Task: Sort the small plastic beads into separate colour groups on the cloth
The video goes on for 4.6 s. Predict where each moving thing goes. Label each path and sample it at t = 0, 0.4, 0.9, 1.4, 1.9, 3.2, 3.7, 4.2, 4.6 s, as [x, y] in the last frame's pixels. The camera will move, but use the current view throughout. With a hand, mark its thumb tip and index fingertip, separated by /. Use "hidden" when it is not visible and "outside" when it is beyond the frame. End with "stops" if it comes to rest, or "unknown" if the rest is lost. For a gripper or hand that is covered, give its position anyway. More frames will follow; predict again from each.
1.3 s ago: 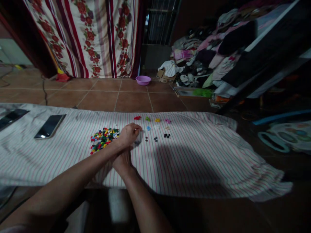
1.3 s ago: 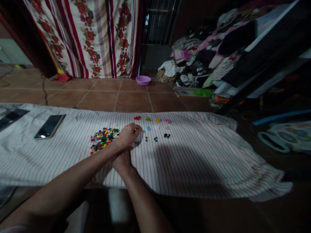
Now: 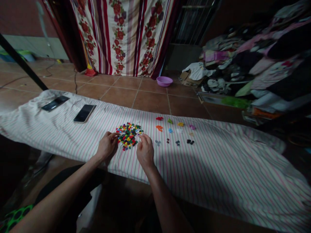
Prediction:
small pink bead: hidden hidden hidden [122, 132] [137, 131] [194, 128] stops
left hand: [116, 138]/[119, 136] [118, 137]/[122, 134] [121, 135]/[122, 134] [125, 130]/[122, 134] [140, 132]/[136, 133] [192, 132]/[192, 133] [190, 133]/[191, 134] [174, 126]/[177, 127] [126, 131]/[125, 131]

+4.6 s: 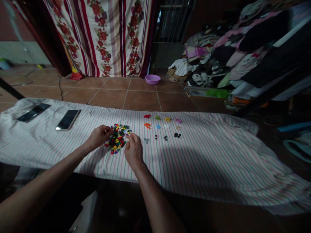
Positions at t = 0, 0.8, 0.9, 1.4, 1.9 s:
left hand: [112, 132]/[113, 133] [104, 141]/[107, 137] [105, 138]/[107, 133] [113, 129]/[115, 129] [111, 130]/[110, 131]

